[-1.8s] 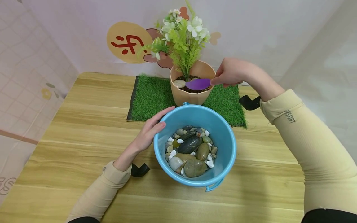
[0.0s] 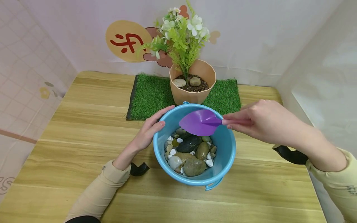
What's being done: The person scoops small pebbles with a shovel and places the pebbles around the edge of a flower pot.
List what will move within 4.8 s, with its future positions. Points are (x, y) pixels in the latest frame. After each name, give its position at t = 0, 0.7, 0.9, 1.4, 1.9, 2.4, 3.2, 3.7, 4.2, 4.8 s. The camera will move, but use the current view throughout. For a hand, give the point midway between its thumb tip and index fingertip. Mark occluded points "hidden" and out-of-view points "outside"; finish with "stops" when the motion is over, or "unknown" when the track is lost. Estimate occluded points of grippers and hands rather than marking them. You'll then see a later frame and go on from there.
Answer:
purple shovel with pink handle: (211, 123) (210, 140) (209, 144) (207, 148) (205, 151) (203, 155) (203, 156) (204, 156) (200, 158) (199, 154)
broad olive-brown stone: (195, 167) (195, 167) (195, 167) (195, 167) (192, 168) (190, 169) (189, 170) (188, 169) (186, 168) (185, 166)
right hand: (227, 125) (225, 142) (226, 145) (224, 150) (223, 148) (220, 154) (220, 155) (220, 157) (212, 160) (211, 152)

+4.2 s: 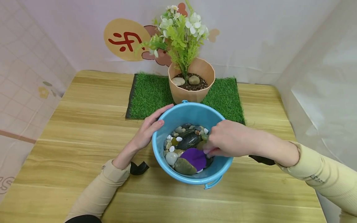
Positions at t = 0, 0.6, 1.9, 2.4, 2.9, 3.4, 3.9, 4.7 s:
purple shovel with pink handle: (199, 157) (198, 153) (209, 125) (215, 109) (220, 93) (218, 85) (210, 78) (197, 83)
broad olive-brown stone: (185, 167) (184, 165) (189, 127) (196, 106) (203, 88) (201, 80) (193, 76) (183, 85)
right hand: (211, 158) (210, 151) (224, 128) (230, 111) (234, 96) (230, 87) (220, 80) (207, 84)

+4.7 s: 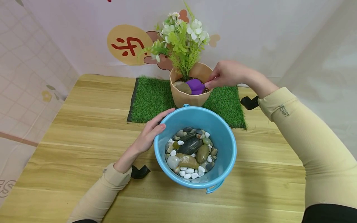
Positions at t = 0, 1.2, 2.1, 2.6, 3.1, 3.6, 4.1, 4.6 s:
purple shovel with pink handle: (198, 87) (204, 76) (221, 83) (215, 105) (206, 127) (196, 146) (188, 149) (188, 152)
right hand: (208, 88) (216, 76) (237, 85) (233, 107) (223, 130) (211, 148) (203, 153) (211, 150)

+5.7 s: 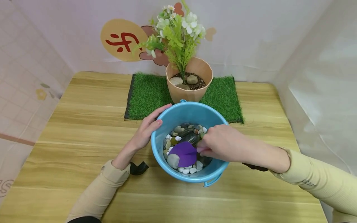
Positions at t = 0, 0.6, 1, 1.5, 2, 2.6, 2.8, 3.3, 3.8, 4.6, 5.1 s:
purple shovel with pink handle: (189, 153) (191, 149) (196, 142) (207, 122) (219, 93) (214, 75) (211, 73) (207, 70) (203, 70) (211, 64) (219, 71)
round pale gray stone: (173, 161) (172, 157) (174, 149) (185, 124) (198, 90) (197, 70) (195, 69) (194, 68) (191, 69) (187, 73) (187, 73)
right hand: (206, 156) (202, 149) (209, 143) (224, 125) (234, 96) (224, 77) (221, 75) (217, 71) (211, 72) (226, 68) (230, 72)

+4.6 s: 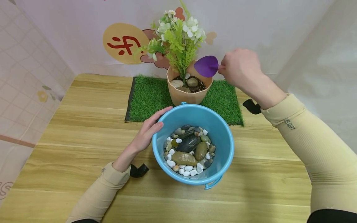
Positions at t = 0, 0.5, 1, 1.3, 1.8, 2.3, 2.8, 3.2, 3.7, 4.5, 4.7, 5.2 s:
purple shovel with pink handle: (211, 67) (219, 74) (219, 87) (216, 100) (211, 122) (210, 134) (207, 144) (208, 144) (203, 146) (197, 147) (197, 147) (192, 148)
oval olive-brown stone: (201, 151) (201, 151) (201, 151) (201, 151) (201, 151) (201, 151) (194, 161) (193, 162) (192, 166) stops
right hand: (226, 71) (230, 75) (235, 93) (231, 103) (230, 124) (233, 127) (225, 141) (224, 144) (219, 145) (212, 146) (209, 146) (205, 150)

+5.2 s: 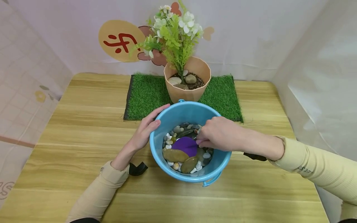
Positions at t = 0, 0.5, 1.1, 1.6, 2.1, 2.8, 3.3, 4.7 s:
purple shovel with pink handle: (190, 146) (189, 147) (188, 144) (194, 135) (209, 118) (222, 85) (222, 75) (218, 66)
long tan stone: (176, 155) (176, 156) (175, 154) (179, 141) (191, 121) (207, 82) (209, 71) (194, 85)
right hand: (203, 148) (201, 148) (199, 145) (207, 135) (223, 120) (234, 88) (232, 77) (229, 70)

